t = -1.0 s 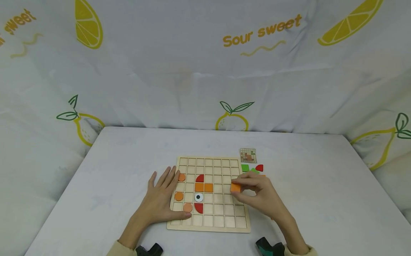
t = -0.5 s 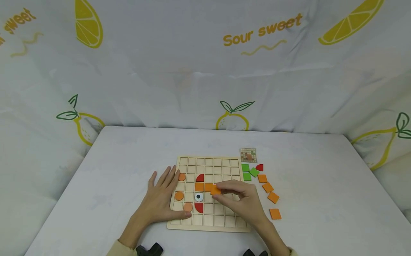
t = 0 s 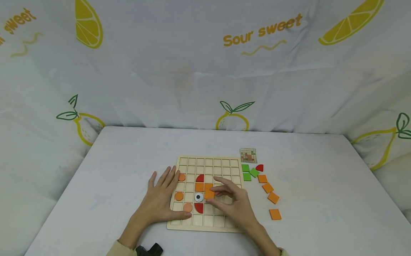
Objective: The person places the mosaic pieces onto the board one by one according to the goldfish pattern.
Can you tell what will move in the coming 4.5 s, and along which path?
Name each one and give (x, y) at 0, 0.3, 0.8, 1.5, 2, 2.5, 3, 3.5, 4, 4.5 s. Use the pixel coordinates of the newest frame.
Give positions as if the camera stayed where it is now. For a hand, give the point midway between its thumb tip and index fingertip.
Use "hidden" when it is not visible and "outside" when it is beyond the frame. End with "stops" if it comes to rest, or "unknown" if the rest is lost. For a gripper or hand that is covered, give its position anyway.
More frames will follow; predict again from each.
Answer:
right hand: (215, 192) (214, 196) (220, 207) (219, 207) (214, 197) (213, 200) (225, 198) (261, 210) (277, 215) (275, 215)

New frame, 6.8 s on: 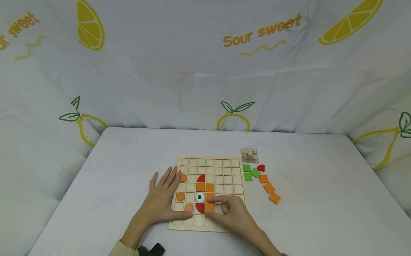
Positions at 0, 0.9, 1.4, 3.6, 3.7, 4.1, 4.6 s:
right hand: (210, 211) (211, 212) (211, 213) (267, 179) (267, 179) (264, 185) (263, 185)

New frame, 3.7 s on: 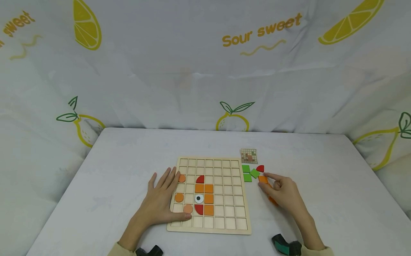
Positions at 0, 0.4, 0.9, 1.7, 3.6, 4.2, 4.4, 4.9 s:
orange square tile: (263, 179) (259, 184) (258, 183) (248, 182) (219, 186) stops
right hand: (266, 180) (263, 186) (263, 186) (252, 185) (222, 189) stops

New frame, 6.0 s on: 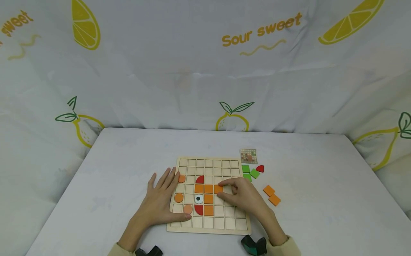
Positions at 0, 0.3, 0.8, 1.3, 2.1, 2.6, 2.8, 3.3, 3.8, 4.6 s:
orange square tile: (268, 191) (268, 191) (268, 191) (268, 191) (268, 191) (269, 191) (269, 191) (267, 192) (262, 189) (259, 196)
right hand: (222, 192) (222, 192) (223, 192) (242, 192) (273, 189) (272, 196) (272, 195) (269, 194) (264, 191) (264, 201)

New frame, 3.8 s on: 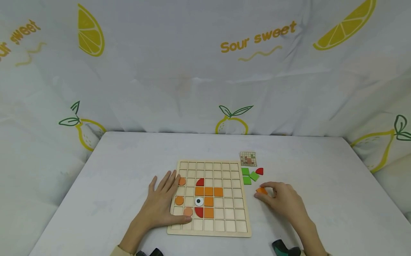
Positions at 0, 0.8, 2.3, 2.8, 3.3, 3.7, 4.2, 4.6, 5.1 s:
orange square tile: (261, 191) (259, 198) (228, 192) (221, 196) (220, 200) stops
right hand: (263, 193) (264, 203) (234, 196) (226, 201) (225, 204) (225, 205) (224, 205) (225, 205) (226, 201)

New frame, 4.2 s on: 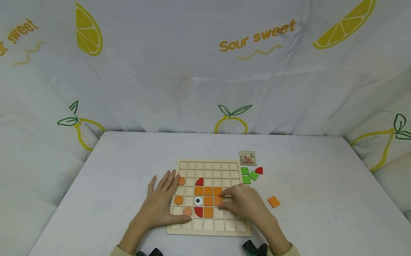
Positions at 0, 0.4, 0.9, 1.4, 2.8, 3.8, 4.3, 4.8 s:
orange square tile: (274, 202) (274, 202) (274, 202) hidden (275, 203) (266, 202) (257, 199) (246, 197)
right hand: (224, 205) (224, 205) (225, 200) (244, 196) (277, 209) (269, 207) (260, 203) (248, 202)

